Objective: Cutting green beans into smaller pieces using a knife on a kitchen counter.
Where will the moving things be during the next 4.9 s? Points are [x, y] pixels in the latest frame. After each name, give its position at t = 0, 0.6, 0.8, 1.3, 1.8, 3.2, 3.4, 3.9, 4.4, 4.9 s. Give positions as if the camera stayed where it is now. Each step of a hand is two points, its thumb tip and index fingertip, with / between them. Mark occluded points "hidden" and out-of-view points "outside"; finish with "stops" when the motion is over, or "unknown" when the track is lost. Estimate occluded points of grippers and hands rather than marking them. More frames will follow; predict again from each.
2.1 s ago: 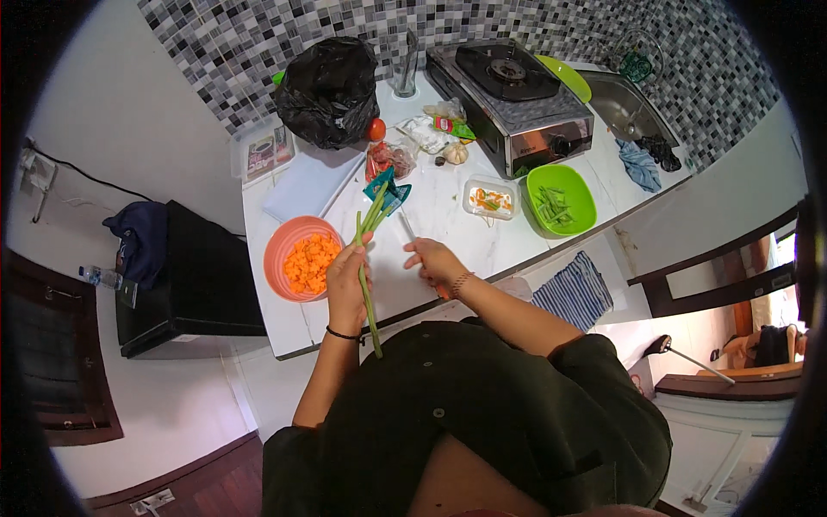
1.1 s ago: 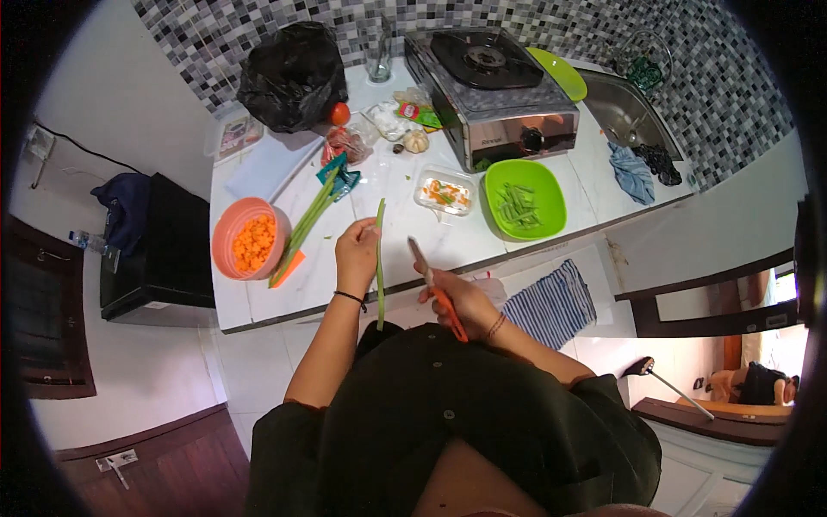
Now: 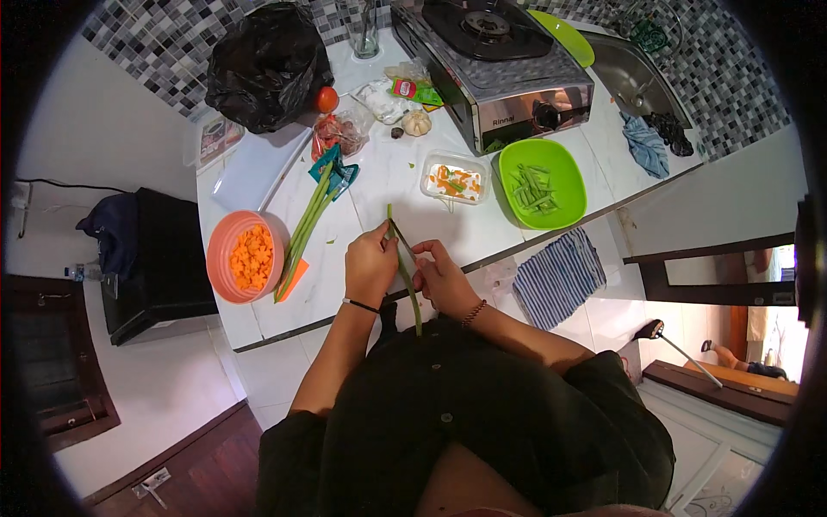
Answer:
orange-handled knife: [406, 246] [401, 244] [396, 234] [407, 256] [418, 260] [402, 255] [415, 271] [417, 263] [411, 269] [408, 269]
left hand: [394, 239]/[387, 223] [392, 240]/[387, 221] [391, 237]/[386, 221] [390, 237]/[381, 220] [388, 247]/[379, 238] [390, 252]/[382, 242] [389, 250]/[382, 247] [389, 247]/[381, 243] [386, 253]/[378, 248] [387, 254]/[380, 249]
right hand: [419, 260]/[414, 254] [410, 254]/[407, 247] [407, 246]/[404, 239] [420, 271]/[415, 265] [440, 277]/[433, 267] [418, 268]/[420, 263] [432, 283]/[432, 277] [432, 274]/[431, 270] [428, 280]/[426, 276] [422, 278]/[420, 274]

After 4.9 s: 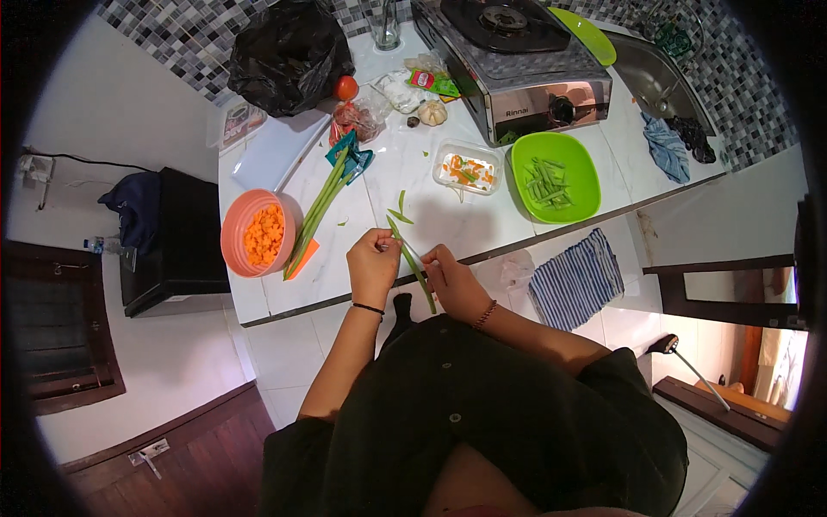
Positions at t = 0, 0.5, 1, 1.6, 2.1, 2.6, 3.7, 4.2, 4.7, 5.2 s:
right hand: [430, 266]/[429, 262] [432, 265]/[433, 260] [439, 266]/[438, 264] [436, 266]/[435, 262] [432, 269]/[433, 266] [420, 252]/[423, 250] [433, 270]/[432, 268] [429, 274]/[430, 271] [419, 259]/[421, 256] [431, 275]/[433, 272]

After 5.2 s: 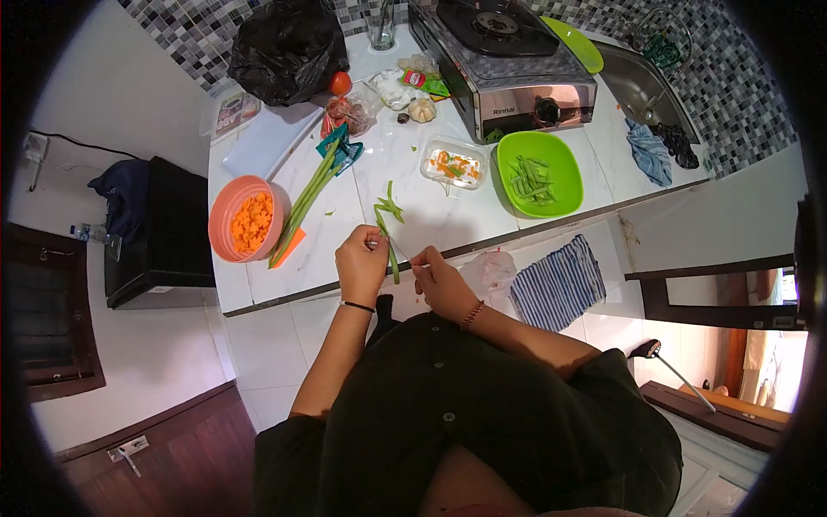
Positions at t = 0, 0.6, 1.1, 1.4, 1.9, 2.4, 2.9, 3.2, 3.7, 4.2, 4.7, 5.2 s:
orange-handled knife: [406, 257] [407, 252] [407, 249] [406, 257] [404, 261] [391, 248] [402, 254] [403, 240] [409, 246] [404, 259] [399, 257] [396, 248]
right hand: [416, 266]/[418, 264] [416, 260]/[417, 258] [419, 260]/[418, 258] [417, 266]/[415, 263] [417, 270]/[418, 267] [403, 252]/[405, 251] [413, 263]/[415, 261] [412, 252]/[414, 252] [421, 258]/[420, 258] [414, 268]/[412, 266] [408, 268]/[409, 267] [403, 256]/[405, 256]

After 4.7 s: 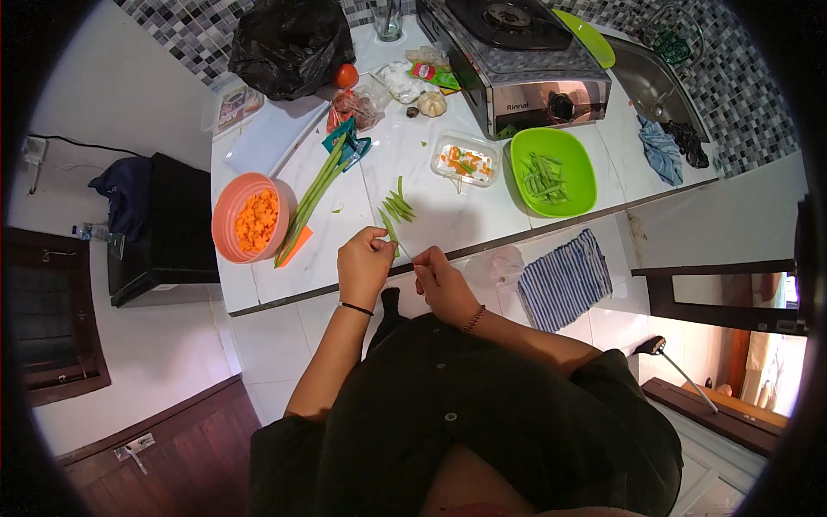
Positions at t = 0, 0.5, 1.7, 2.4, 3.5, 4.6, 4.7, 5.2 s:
orange-handled knife: [408, 256] [405, 247] [392, 193] [525, 166] [505, 220] [413, 189] [413, 185] [430, 167]
long green bean: hidden hidden hidden hidden [311, 197] [398, 202] [397, 200] [427, 183]
handful of cut green bean pieces: [398, 204] [398, 204] [388, 201] [510, 163] hidden hidden hidden hidden
left hand: [393, 243]/[386, 236] [393, 242]/[386, 236] [392, 216]/[382, 192] [506, 184]/[500, 148] [334, 176]/[332, 171] [411, 202]/[410, 195] [412, 200]/[410, 194] [429, 187]/[427, 181]
right hand: [418, 267]/[418, 266] [412, 254]/[414, 254] [394, 208]/[403, 205] [512, 176]/[515, 164] [504, 251]/[494, 241] [429, 217]/[430, 194] [429, 214]/[430, 193] [439, 188]/[440, 183]

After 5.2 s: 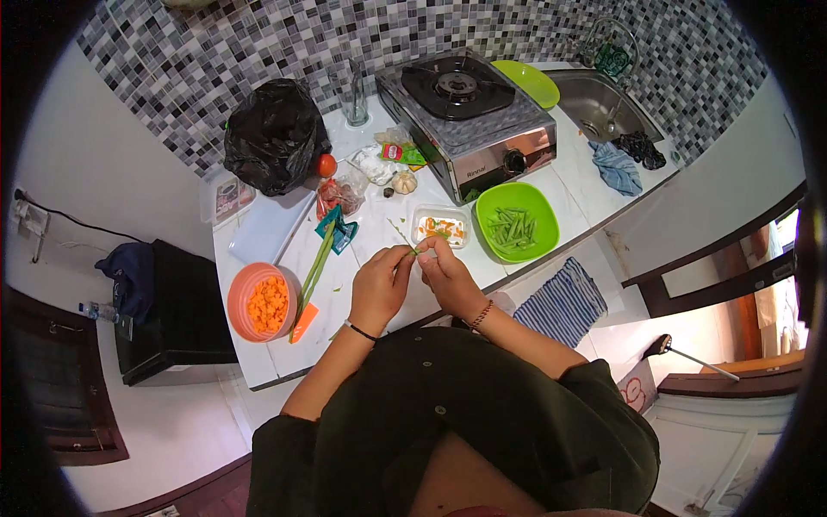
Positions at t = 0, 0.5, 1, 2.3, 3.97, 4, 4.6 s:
orange-handled knife: [410, 242] [422, 251] [418, 249] [401, 247] [423, 222] [423, 222] [424, 304]
long green bean: [410, 256] [390, 262] [351, 258] [326, 240] [363, 296] [362, 296] [382, 274]
left hand: [411, 259]/[409, 254] [405, 261]/[406, 251] [339, 244]/[352, 234] [255, 239]/[267, 225] [362, 247]/[366, 242] [363, 248]/[366, 243] [390, 279]/[380, 265]
right hand: [420, 258]/[420, 253] [428, 241]/[423, 252] [422, 234]/[416, 247] [406, 236]/[392, 244] [436, 225]/[439, 213] [435, 226]/[436, 215] [434, 318]/[429, 310]

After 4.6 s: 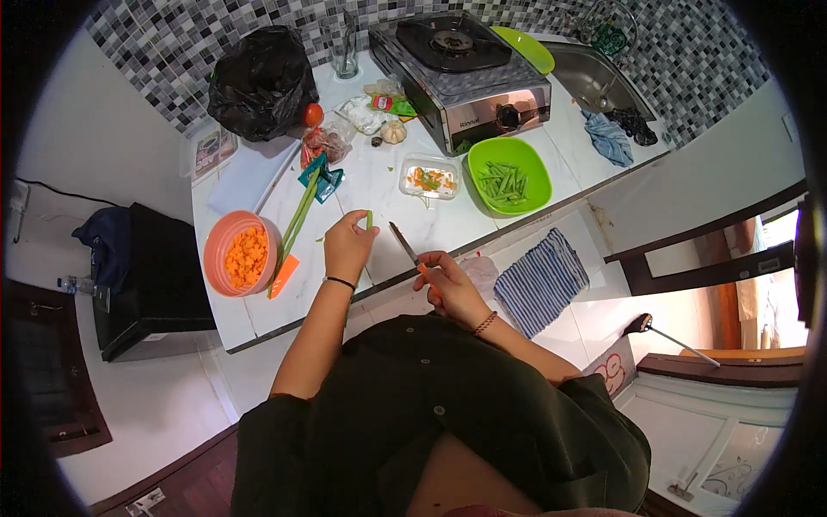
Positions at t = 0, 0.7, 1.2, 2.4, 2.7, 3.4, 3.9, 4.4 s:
orange-handled knife: [412, 256] [395, 256] [383, 264] [385, 266] [389, 268] [389, 273] stops
long green bean: [368, 225] [369, 276] [378, 277] [383, 280] stops
left hand: [376, 230]/[366, 216] [358, 243]/[350, 231] [366, 247]/[361, 238] [368, 247]/[364, 243] [366, 245]/[365, 243] [367, 259]/[361, 251] [373, 262]/[365, 251] [374, 263]/[368, 252]
right hand: [423, 270]/[418, 263] [407, 269]/[402, 260] [395, 277]/[390, 269] [396, 276]/[395, 274] [402, 281]/[400, 276] [404, 284]/[400, 279] [408, 289]/[405, 283] [408, 290]/[405, 284]

